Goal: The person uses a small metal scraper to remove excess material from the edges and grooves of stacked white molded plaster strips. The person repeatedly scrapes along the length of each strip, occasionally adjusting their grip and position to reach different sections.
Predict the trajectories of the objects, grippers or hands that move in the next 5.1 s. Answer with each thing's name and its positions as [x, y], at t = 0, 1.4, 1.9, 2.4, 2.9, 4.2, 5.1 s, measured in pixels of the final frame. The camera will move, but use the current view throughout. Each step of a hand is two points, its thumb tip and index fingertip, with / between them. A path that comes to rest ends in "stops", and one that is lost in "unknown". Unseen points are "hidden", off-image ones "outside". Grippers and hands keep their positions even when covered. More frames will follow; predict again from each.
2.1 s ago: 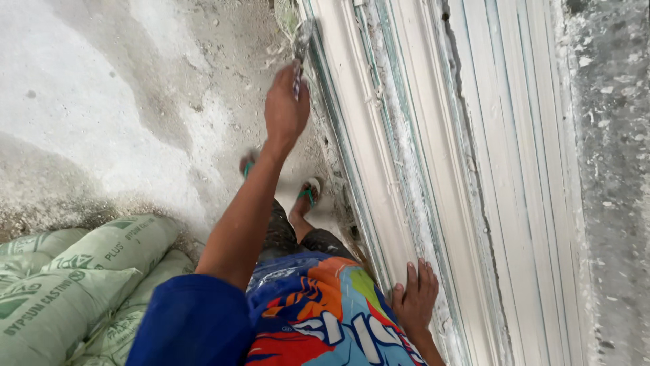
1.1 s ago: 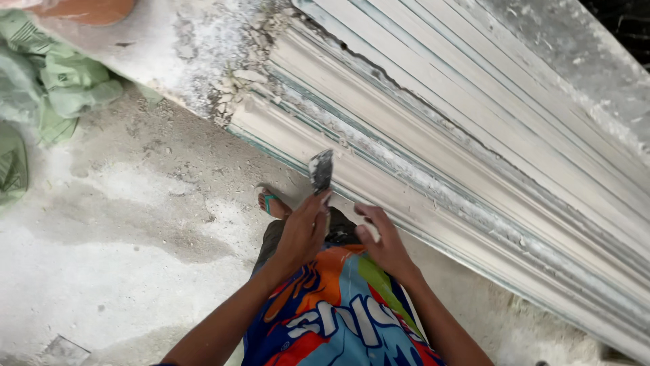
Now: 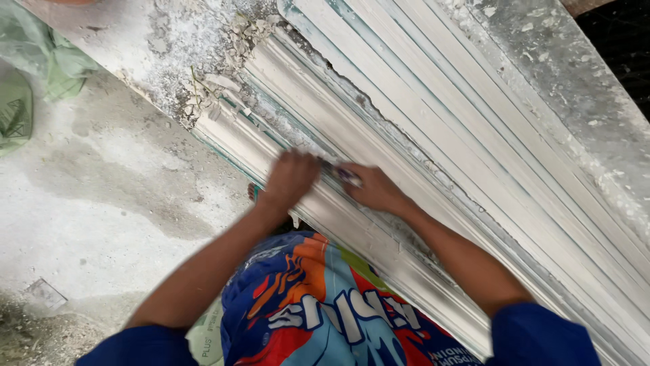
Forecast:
small metal scraper with purple handle: [333, 171] [290, 151] [231, 101] [314, 157] [337, 178] outside outside
left hand: [304, 168]/[306, 171] [269, 148]/[272, 143] [210, 93]/[216, 95] [298, 181]/[296, 181] [317, 163]/[332, 160] outside/[553, 356] outside
right hand: [343, 187]/[336, 169] [289, 162]/[293, 148] [232, 119]/[232, 99] [276, 217]/[302, 190] [384, 273]/[418, 303] [481, 365]/outside outside

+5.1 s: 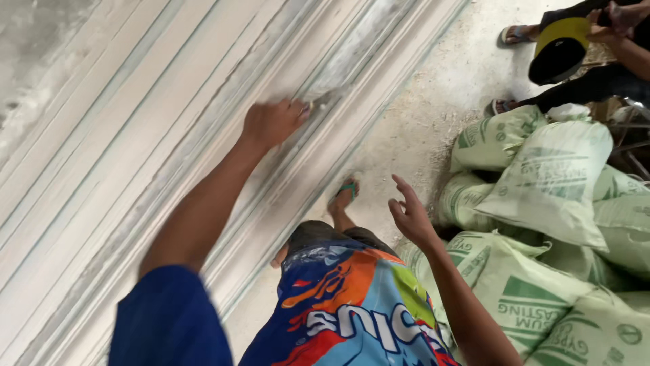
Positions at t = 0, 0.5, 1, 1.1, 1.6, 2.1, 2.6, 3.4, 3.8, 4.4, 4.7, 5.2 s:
small metal scraper with purple handle: [316, 104] [321, 104] outside outside [348, 20] [353, 61] outside outside outside outside outside outside
left hand: [307, 115]/[295, 107] [311, 121]/[302, 106] outside [394, 1]/outside [345, 22]/[341, 16] [342, 74]/[332, 69] outside outside outside outside outside outside
right hand: [392, 200]/[392, 174] [424, 79]/[428, 63] [436, 7]/outside outside outside outside outside outside outside outside outside outside

